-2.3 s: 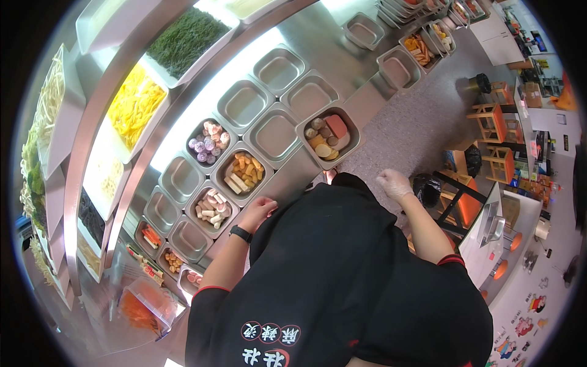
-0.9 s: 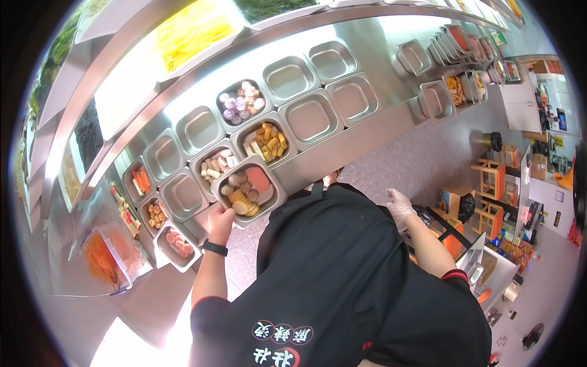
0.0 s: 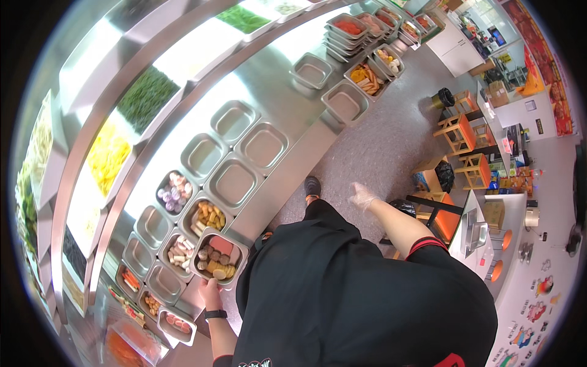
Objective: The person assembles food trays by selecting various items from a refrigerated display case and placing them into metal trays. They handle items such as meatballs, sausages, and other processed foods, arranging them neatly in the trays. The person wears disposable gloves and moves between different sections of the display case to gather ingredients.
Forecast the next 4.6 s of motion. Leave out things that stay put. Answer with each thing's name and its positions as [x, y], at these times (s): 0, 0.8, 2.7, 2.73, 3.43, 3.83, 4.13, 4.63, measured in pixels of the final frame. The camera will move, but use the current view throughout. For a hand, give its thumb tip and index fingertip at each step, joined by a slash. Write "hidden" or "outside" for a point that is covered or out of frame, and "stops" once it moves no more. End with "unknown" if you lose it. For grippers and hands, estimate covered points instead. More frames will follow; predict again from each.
steel tray of dark meatballs, luncheon meat and yellow slices: [219, 258] [307, 149] [314, 149] stops
empty steel tray: [345, 103] [351, 108] [313, 65] [313, 65] [313, 65] [313, 65] [313, 65] hidden
steel tray of round pink slices: [177, 325] [177, 325] [177, 325] [177, 325] [175, 284] [262, 185] [307, 125] [316, 57]
left hand: [214, 278]/[215, 273] [295, 171]/[295, 172] [208, 324]/[219, 320] [200, 328]/[213, 324] [195, 297]/[200, 299] [251, 213]/[251, 219] [271, 192]/[271, 194] [304, 267]/[305, 269]
right hand: [350, 199]/[352, 184] [356, 118]/[355, 123] [348, 79]/[340, 81] [353, 84]/[346, 85] [350, 106]/[347, 109] [280, 172]/[285, 170] [323, 123]/[323, 129] [308, 70]/[308, 74]

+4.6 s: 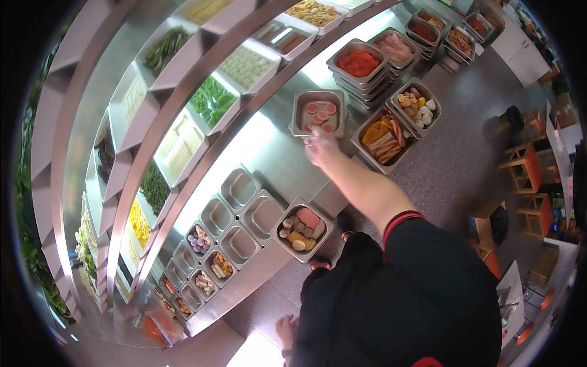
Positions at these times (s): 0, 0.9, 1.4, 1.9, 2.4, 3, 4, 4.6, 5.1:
steel tray of assorted white and yellow fish balls: [415, 107] [415, 107] [422, 104] [396, 127] [381, 134] [348, 181] [338, 185] [344, 178] [344, 178]
steel tray of pale brown meatballs: hidden hidden hidden hidden [413, 108] [407, 113] [407, 113] [406, 113] [386, 130]
left hand: [289, 317]/[291, 318] [345, 315]/[344, 314] [371, 271]/[370, 272] [395, 128]/[390, 135] [381, 143]/[378, 141] [344, 201]/[343, 199] [345, 205]/[350, 205] [409, 139]/[406, 134] [400, 147]/[393, 140]
right hand: [312, 128]/[314, 133] [303, 167]/[300, 175] [448, 116]/[453, 128] [460, 77]/[464, 82] [428, 103]/[428, 106] [422, 108]/[420, 104] [423, 109]/[421, 107] [426, 111]/[419, 109] [402, 94]/[395, 112]

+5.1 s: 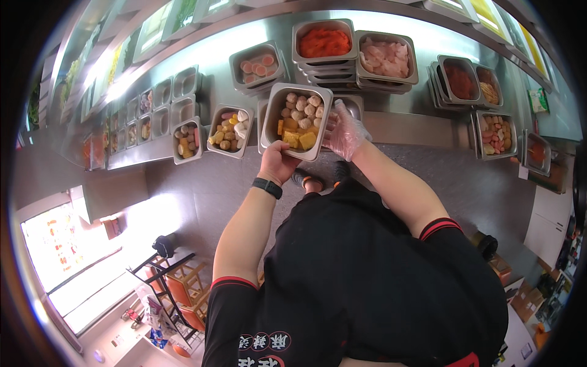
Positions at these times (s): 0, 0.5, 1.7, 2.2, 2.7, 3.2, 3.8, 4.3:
steel tray of pale brown meatballs: [297, 120] [320, 127] [224, 178] [180, 205] [143, 192] [136, 168] [136, 154] [162, 144]
left hand: [288, 143]/[298, 133] [306, 147]/[316, 138] [215, 202]/[218, 185] [177, 223]/[177, 209] [140, 206]/[142, 197] [130, 181]/[134, 173] [130, 162]/[135, 160] [150, 152]/[157, 149]
right hand: [338, 102]/[317, 111] [342, 104]/[327, 104] [227, 183]/[213, 177] [184, 211]/[179, 207] [143, 195]/[140, 192] [131, 174]/[131, 170] [134, 163]/[136, 157] [155, 149]/[157, 145]

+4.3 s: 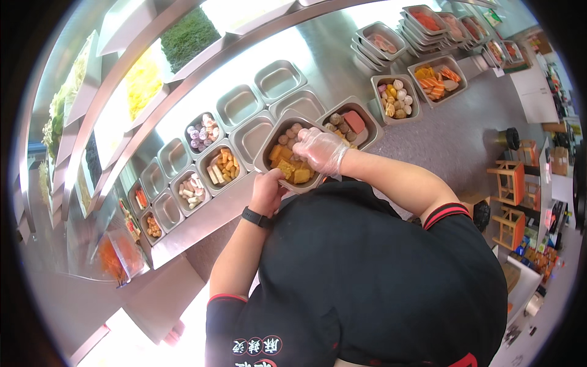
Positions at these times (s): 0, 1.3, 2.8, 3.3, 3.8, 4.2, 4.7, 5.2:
steel tray of pale brown meatballs: [295, 153] [310, 136] [290, 133] [282, 131] [282, 135] [263, 137] [233, 149] [222, 158]
single meatball: hidden hidden hidden [293, 140] [282, 123] [348, 273] [356, 134] [355, 111]
left hand: [282, 173]/[285, 166] [297, 156]/[299, 152] [279, 151]/[280, 150] [273, 151]/[276, 151] [273, 154]/[278, 152] [257, 158]/[265, 148] [232, 172]/[234, 160] [222, 181]/[224, 168]
right hand: [306, 155]/[303, 151] [330, 150]/[320, 144] [309, 150]/[306, 144] [300, 144]/[297, 140] [282, 137]/[284, 133] [307, 290]/[279, 269] [378, 204]/[376, 194] [354, 114]/[357, 113]

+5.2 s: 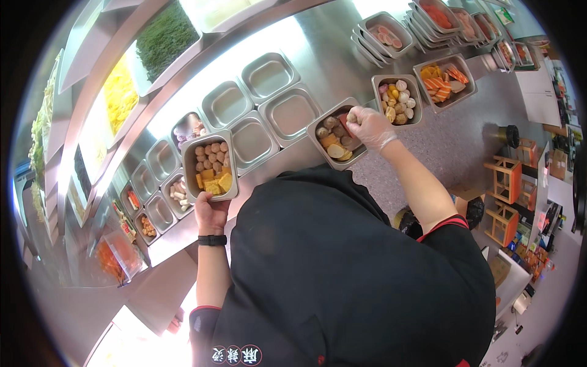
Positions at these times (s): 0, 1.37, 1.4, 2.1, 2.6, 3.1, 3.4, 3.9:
steel tray of pale brown meatballs: [210, 167] [266, 145] [267, 145] [257, 159] [242, 175] [188, 218] [179, 228] [169, 242]
bunch of yellow fish cake slices: hidden hidden hidden hidden hidden hidden [182, 250] [184, 184]
left hand: [211, 192]/[212, 176] [250, 172]/[254, 155] [252, 172]/[255, 155] [250, 187]/[253, 174] [233, 199]/[240, 188] [173, 228]/[184, 221] [167, 237]/[177, 228] [164, 256]/[168, 248]
right hand: [350, 122]/[354, 120] [275, 118]/[277, 114] [280, 119]/[281, 115] [350, 138]/[349, 131] [266, 172]/[259, 163] [188, 240]/[182, 232] [184, 250]/[181, 244] [183, 197]/[185, 182]

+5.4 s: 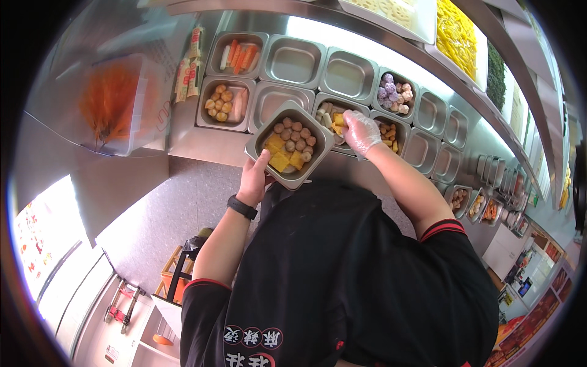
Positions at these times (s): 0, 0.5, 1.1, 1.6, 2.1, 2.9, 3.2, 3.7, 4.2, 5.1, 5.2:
steel tray of pale brown meatballs: [289, 144] [290, 141] [294, 148] [281, 159] [255, 181] [259, 166] [257, 165] [244, 182] [248, 177] [251, 187] [250, 187]
bunch of yellow fish cake squares: [276, 152] [280, 151] [280, 134] [279, 117] [271, 112] stops
small bunch of yellow fish cake pieces: hidden hidden hidden [279, 171] [258, 191] [249, 192] [246, 192] [273, 97] stops
left hand: [265, 150]/[270, 148] [269, 147]/[273, 144] [275, 155]/[277, 150] [259, 167]/[261, 163] [237, 202]/[239, 195] [239, 179]/[244, 173] [238, 180]/[243, 174] [229, 201]/[232, 196] [231, 196]/[234, 191] [234, 206]/[237, 200] [232, 206]/[236, 200]
right hand: [342, 127]/[346, 121] [294, 151]/[283, 132] [290, 169]/[282, 158] [280, 132]/[282, 116] [278, 116]/[271, 95] [261, 179]/[263, 176] [259, 186]/[255, 180] [269, 108]/[279, 93] [276, 122]/[281, 117] [288, 65]/[294, 57] [286, 56]/[292, 49]

